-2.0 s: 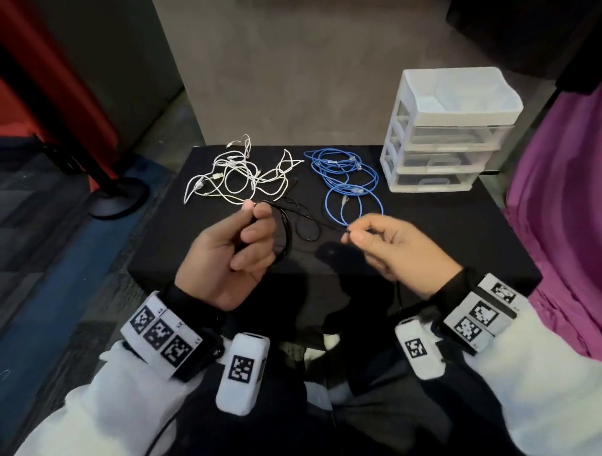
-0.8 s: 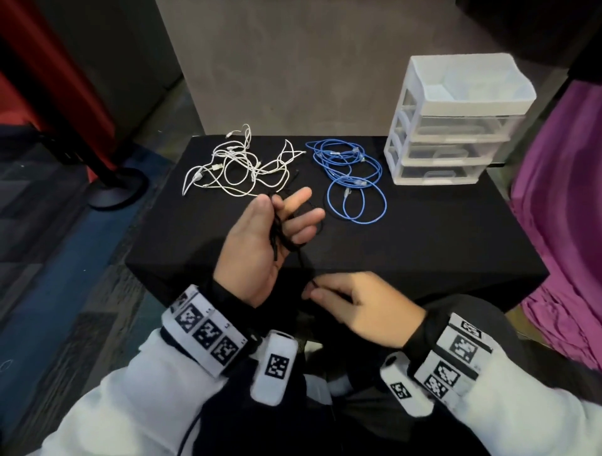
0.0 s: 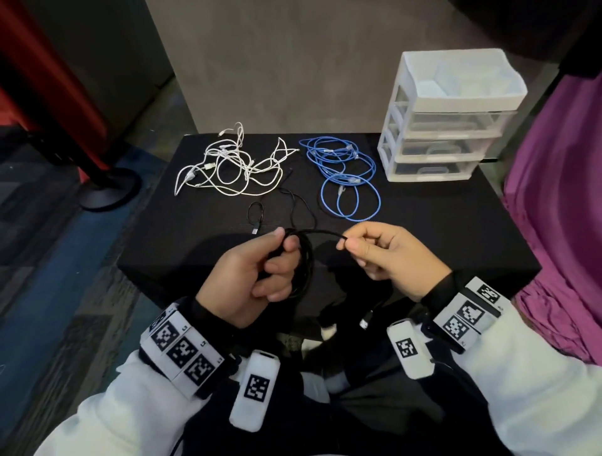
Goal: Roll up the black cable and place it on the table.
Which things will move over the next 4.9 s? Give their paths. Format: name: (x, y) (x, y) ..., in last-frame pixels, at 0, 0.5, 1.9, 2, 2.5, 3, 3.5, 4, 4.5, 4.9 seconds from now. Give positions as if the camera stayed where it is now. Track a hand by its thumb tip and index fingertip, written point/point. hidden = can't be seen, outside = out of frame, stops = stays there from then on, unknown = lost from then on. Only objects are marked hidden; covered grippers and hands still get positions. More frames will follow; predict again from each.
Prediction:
black cable: (306, 254) (287, 257) (318, 262) (321, 267) (322, 266) (322, 282) (327, 279) (326, 277) (317, 270) (322, 272)
left hand: (283, 229)/(290, 247) (272, 214)/(283, 224) (303, 250)/(315, 266) (307, 253)/(318, 270) (317, 257)/(319, 261) (314, 253)/(321, 272) (320, 245)/(317, 270) (321, 242)/(320, 253) (306, 241)/(309, 262) (316, 253)/(321, 263)
right hand: (347, 243)/(342, 249) (308, 289)/(316, 302) (332, 266)/(312, 235) (333, 269)/(309, 246) (326, 268)/(319, 251) (320, 268)/(318, 260) (335, 246)/(335, 244) (326, 269)/(319, 266) (327, 271)/(334, 266) (335, 271)/(332, 260)

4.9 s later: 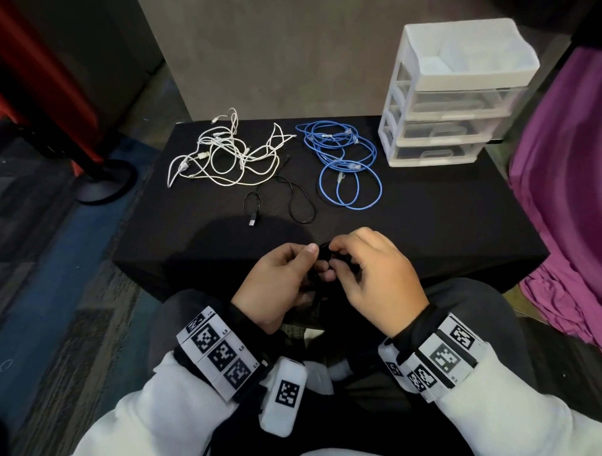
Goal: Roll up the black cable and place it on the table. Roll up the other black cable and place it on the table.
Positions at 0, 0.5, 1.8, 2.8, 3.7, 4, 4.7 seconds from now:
black cable: (322, 265) (325, 275) (329, 256) (349, 238) (373, 221) (317, 218) (179, 214)
left hand: (315, 245)/(320, 256) (323, 259)/(320, 259) (308, 234)/(320, 247) (331, 227)/(343, 223) (273, 215)/(264, 203) (256, 214)/(250, 210) (226, 244)/(229, 237)
right hand: (335, 263)/(332, 251) (337, 271)/(324, 249) (333, 241)/(345, 230) (367, 216)/(352, 225) (378, 209)/(384, 212) (321, 207)/(327, 210) (187, 206)/(193, 202)

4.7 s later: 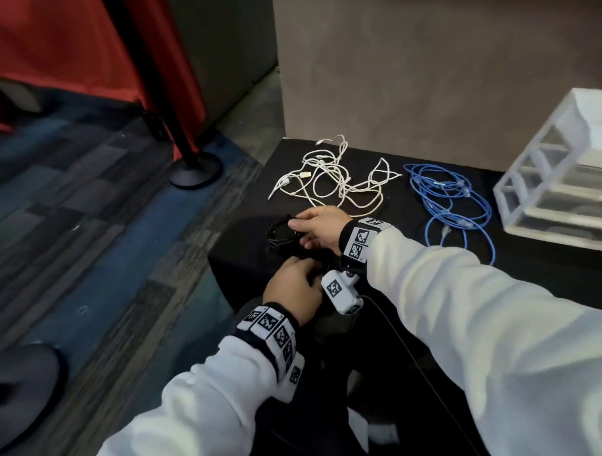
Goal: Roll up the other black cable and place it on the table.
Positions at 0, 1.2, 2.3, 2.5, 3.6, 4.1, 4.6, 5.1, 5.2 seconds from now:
black cable: (283, 233) (310, 246) stops
thin black USB cable: hidden (455, 296) (493, 260) (435, 291) (465, 319) (467, 324) (457, 309) (466, 332) (463, 331)
left hand: (320, 274)/(322, 266) (438, 283)/(450, 292) (410, 262)/(406, 285) (398, 227)/(409, 243) (461, 306)/(474, 317) (453, 311)/(466, 303) (433, 295)/(438, 266) (456, 299)/(461, 326) (456, 303)/(463, 325)
right hand: (290, 226)/(295, 223) (471, 298)/(474, 296) (593, 247)/(590, 264) (473, 315)/(472, 319) (474, 306)/(491, 321) (472, 302)/(484, 302) (480, 294)/(490, 293) (474, 308)/(478, 307) (474, 305)/(477, 305)

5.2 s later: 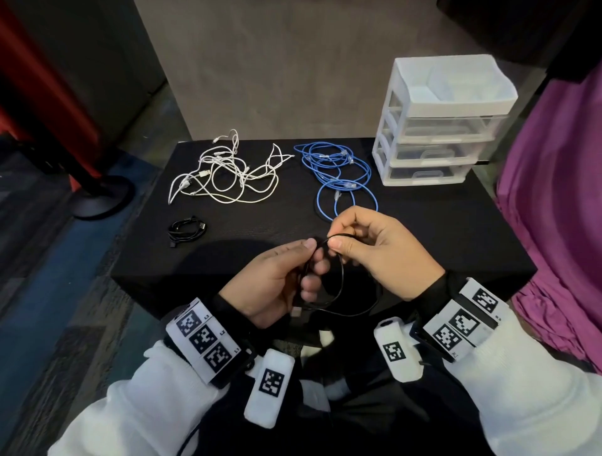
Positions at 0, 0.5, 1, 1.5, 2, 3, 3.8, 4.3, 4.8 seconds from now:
thin black USB cable: (325, 265) (290, 233) (328, 254) (326, 256) (318, 262) (334, 248) (340, 261) (310, 257) (330, 258)
left hand: (316, 244)/(321, 259) (277, 207)/(286, 216) (322, 248)/(326, 273) (309, 243)/(324, 259) (314, 250)/(321, 258) (317, 240)/(333, 252) (323, 252)/(336, 261) (292, 234)/(304, 247) (309, 241)/(324, 245)
right hand: (332, 243)/(334, 242) (334, 252)/(326, 265) (331, 257)/(331, 262) (342, 260)/(342, 269) (330, 286)/(332, 293) (343, 256)/(338, 249) (345, 271)/(344, 247) (347, 259)/(349, 262) (336, 254)/(335, 247)

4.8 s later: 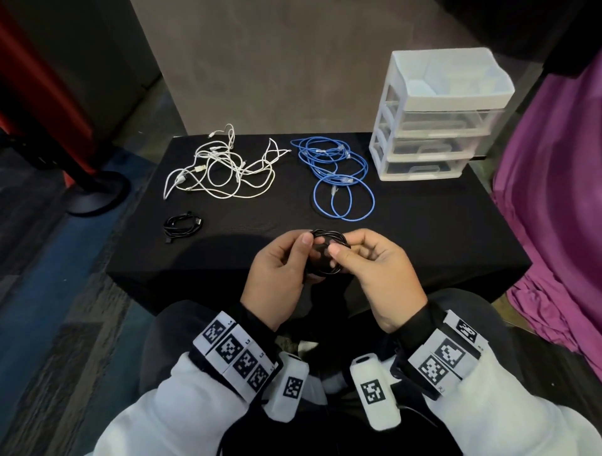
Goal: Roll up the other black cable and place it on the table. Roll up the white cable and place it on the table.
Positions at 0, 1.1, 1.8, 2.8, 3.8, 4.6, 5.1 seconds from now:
thin black USB cable: (326, 252) (324, 258) (179, 224) stops
white USB cable: (219, 180) (219, 180) hidden (215, 186) (330, 82) (267, 117) (105, 73)
tangle of white cables: (230, 163) (230, 163) (230, 163) (230, 163) (284, 183) (276, 170) (283, 201)
left hand: (305, 235)/(321, 239) (308, 241)/(317, 243) (169, 212)/(168, 215) (167, 226)/(162, 223) (290, 214)/(267, 187) (318, 186)/(326, 209) (154, 89)/(192, 119)
right hand: (332, 248)/(331, 241) (335, 264)/(332, 255) (320, 245)/(317, 250) (270, 201)/(271, 207) (404, 106)/(394, 117) (328, 169)/(317, 156) (316, 224)/(310, 233)

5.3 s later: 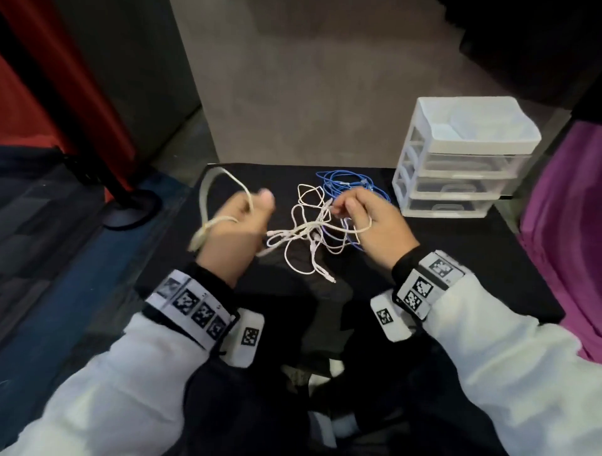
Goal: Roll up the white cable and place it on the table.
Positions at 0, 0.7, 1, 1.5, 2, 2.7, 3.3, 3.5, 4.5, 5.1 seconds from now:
white USB cable: (246, 209) (334, 228) (327, 251) (343, 288) (341, 301) (328, 257) (361, 270) (366, 254) (354, 270) (333, 246)
tangle of white cables: (310, 230) (302, 176) (305, 188) stops
left hand: (268, 193)/(271, 212) (290, 189)/(302, 208) (287, 212)/(297, 229) (331, 219)/(310, 251) (357, 253)/(347, 271) (325, 184)/(328, 209) (354, 237)/(377, 243) (347, 228)/(364, 228) (335, 260)/(341, 260) (322, 219)/(325, 233)
right hand: (348, 201)/(336, 210) (375, 198)/(368, 193) (390, 230)/(384, 223) (397, 285)/(381, 270) (378, 260)/(371, 203) (334, 285)/(334, 301) (367, 233)/(370, 238) (368, 229)/(373, 235) (362, 245)/(366, 249) (362, 243)/(359, 258)

